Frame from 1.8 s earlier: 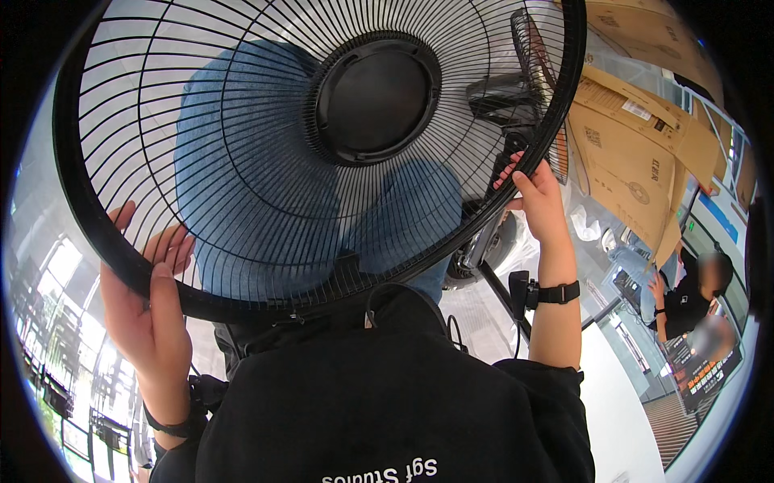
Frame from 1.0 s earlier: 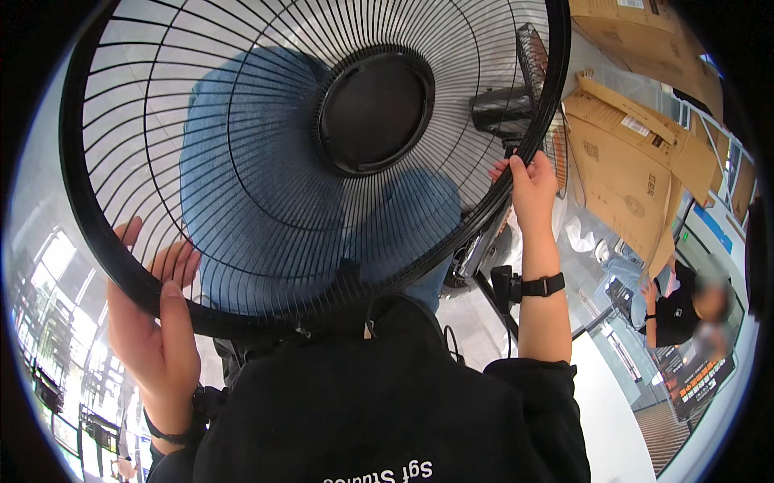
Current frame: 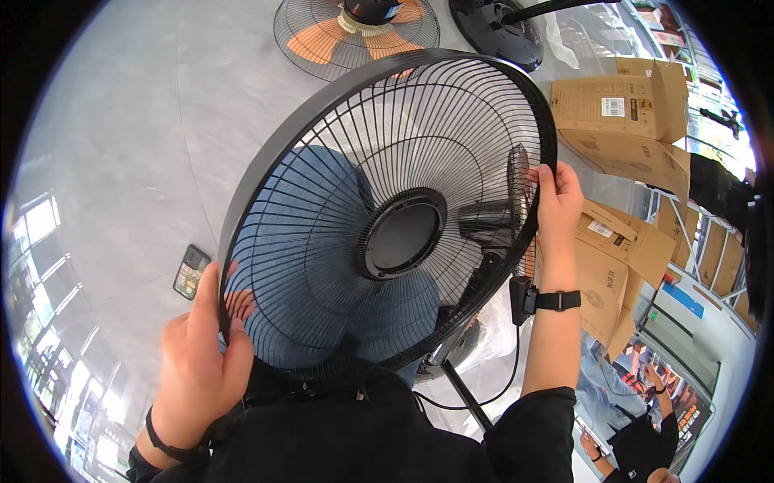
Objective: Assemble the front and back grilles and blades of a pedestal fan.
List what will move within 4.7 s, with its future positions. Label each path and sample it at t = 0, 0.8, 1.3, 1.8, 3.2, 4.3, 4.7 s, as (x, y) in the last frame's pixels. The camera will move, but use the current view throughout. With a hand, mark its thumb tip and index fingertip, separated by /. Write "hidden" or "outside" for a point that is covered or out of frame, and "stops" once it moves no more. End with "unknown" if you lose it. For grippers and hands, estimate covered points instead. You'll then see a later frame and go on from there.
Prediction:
black wire front fan grille: (397, 229) (407, 251) (422, 266) (444, 276) (412, 248) (412, 189) (451, 232)
left hand: (227, 325)/(216, 264) (213, 272)/(233, 219) (229, 247)/(255, 195) (276, 246)/(293, 181) (233, 170)/(268, 144) (248, 86)/(283, 60) (473, 108)/(446, 83)
right hand: (542, 167)/(540, 162) (576, 190)/(574, 184) (536, 213)/(531, 210) (542, 169)/(546, 153) (484, 65)/(483, 57) unknown

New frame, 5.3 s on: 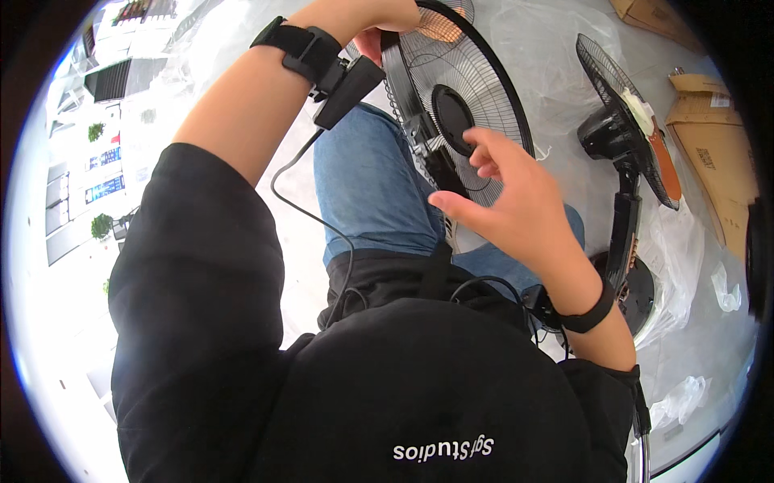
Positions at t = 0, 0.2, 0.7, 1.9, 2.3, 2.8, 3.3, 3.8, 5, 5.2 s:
black wire front fan grille: (453, 116) (450, 106) (452, 127) (453, 137) (468, 156) (476, 158) (496, 156) (519, 156) (513, 119) (515, 118)
left hand: (391, 35)/(380, 47) (394, 38)/(384, 48) (387, 45)/(380, 57) (405, 106)/(396, 109) (453, 123)/(433, 142) (488, 153)/(488, 151) (489, 161)/(490, 158) (495, 155)/(492, 155) (461, 89)/(462, 94) (468, 90)/(468, 95)
right hand: (447, 196)/(475, 138) (448, 177)/(485, 107) (468, 159)/(483, 114) (494, 169)/(499, 143) (532, 192)/(533, 162) (539, 178)/(536, 151) (535, 185)/(536, 134) (575, 202)/(595, 156) (600, 175)/(584, 170) (579, 167)/(565, 163)

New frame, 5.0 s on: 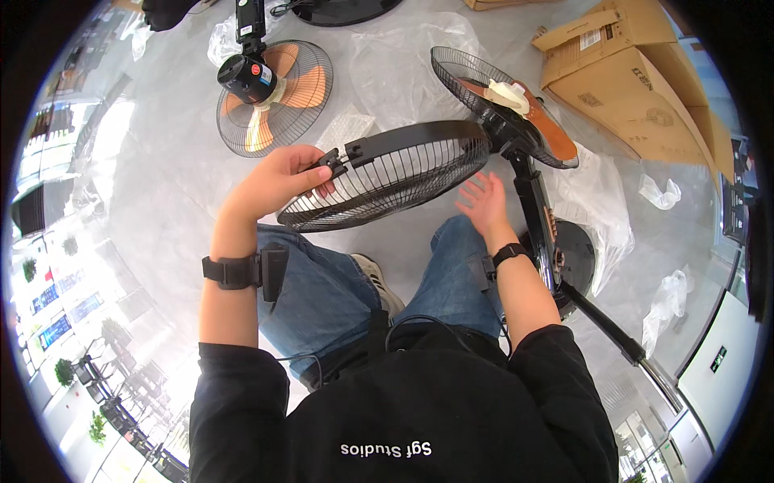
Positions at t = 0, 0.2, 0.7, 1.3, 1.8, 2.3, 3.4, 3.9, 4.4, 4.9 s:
black wire front fan grille: (389, 178) (390, 176) (388, 183) (372, 176) (365, 173) (333, 158) (500, 127) (515, 111) (502, 101) (502, 100)
left hand: (331, 173)/(335, 174) (338, 172)/(340, 173) (333, 202)/(322, 180) (299, 190)/(247, 183) (268, 200)/(255, 201) (215, 203)/(224, 207) (407, 67)/(347, 81) (460, 47)/(407, 62) (447, 45)/(403, 58) (450, 46)/(405, 58)
right hand: (492, 172)/(476, 172) (469, 176)/(456, 175) (488, 167)/(472, 165) (476, 158)/(457, 155) (470, 151)/(449, 147) (466, 126)/(449, 125) (616, 130)/(606, 147) (586, 128)/(575, 143) (565, 115)/(556, 127) (562, 115)/(554, 128)

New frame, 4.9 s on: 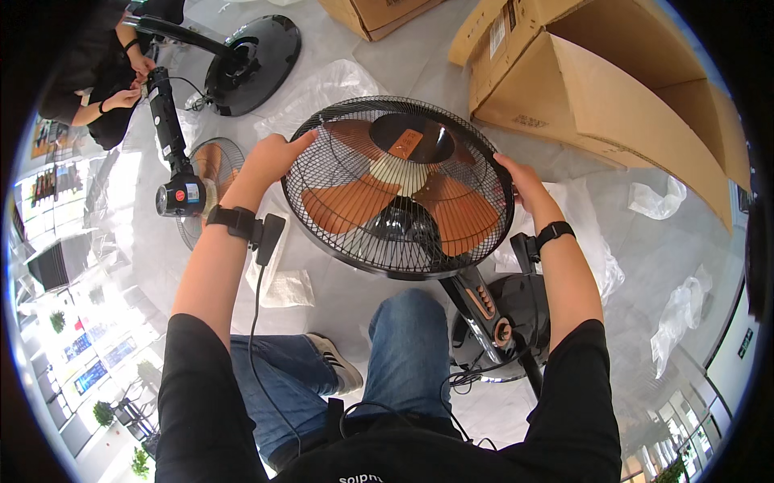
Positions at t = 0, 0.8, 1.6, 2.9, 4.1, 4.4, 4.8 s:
black wire front fan grille: (403, 169) (376, 217) (377, 216) (384, 212) (392, 226) stops
left hand: (315, 133)/(284, 159) (282, 206)/(268, 211) (282, 202)/(267, 209) (285, 177)/(285, 188) (271, 185)/(281, 188) stops
right hand: (496, 155)/(493, 169) (475, 189)/(482, 199) (489, 179)/(481, 191) (495, 187)/(480, 190) (508, 187)/(498, 191) (506, 186)/(497, 191) (512, 193)/(501, 200)

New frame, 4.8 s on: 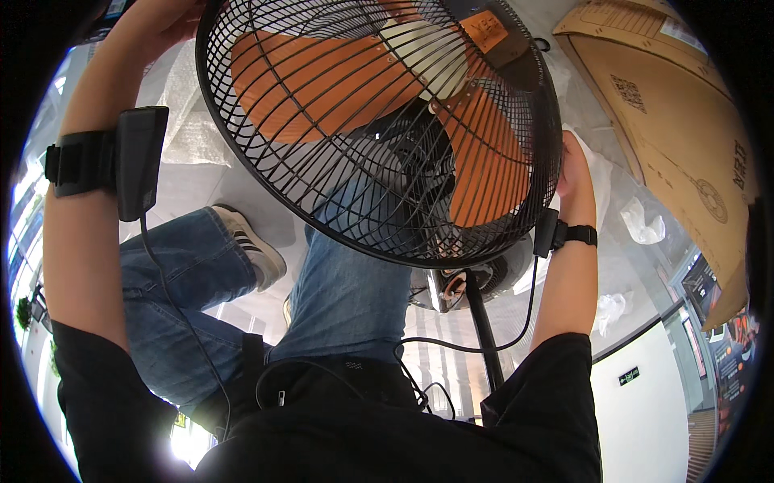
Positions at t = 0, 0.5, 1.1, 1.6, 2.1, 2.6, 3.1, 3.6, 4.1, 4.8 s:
black wire front fan grille: (409, 91) (408, 87) (410, 77) (419, 78) (429, 75) (421, 87) (423, 98) (430, 80) (415, 58) (442, 91)
left hand: outside outside outside (196, 68)/(225, 80) (292, 140)/(296, 123) (355, 139)/(374, 117) (375, 147)/(391, 130) (263, 62)/(288, 44) outside unknown
right hand: (556, 132)/(538, 130) (553, 142)/(536, 134) (548, 143)/(534, 137) (546, 185)/(527, 169) (533, 222)/(496, 188) (515, 227)/(480, 181) (515, 223)/(485, 167) (539, 212)/(522, 184) (538, 181)/(521, 156) (547, 209)/(531, 186)

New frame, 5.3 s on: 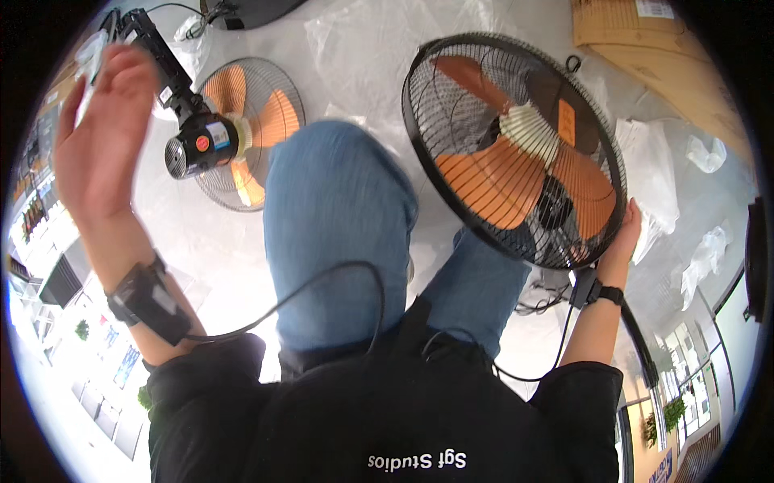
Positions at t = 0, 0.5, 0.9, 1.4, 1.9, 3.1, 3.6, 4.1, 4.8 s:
black wire front fan grille: (528, 142) (532, 142) (531, 152) (526, 155) (526, 156) (496, 183) (510, 175) (514, 161) (536, 147)
left hand: (81, 86)/(115, 47) (178, 49)/(208, 29) (427, 46)/(426, 46) (435, 54)/(438, 46) (417, 55)/(433, 47) unknown
right hand: (632, 202)/(613, 187) (628, 208)/(615, 198) (631, 206)/(613, 191) (633, 210)/(618, 193) (636, 211)/(625, 198) (643, 210)/(630, 200) (644, 229)/(633, 217) (639, 227)/(620, 207) (637, 223)/(625, 213)

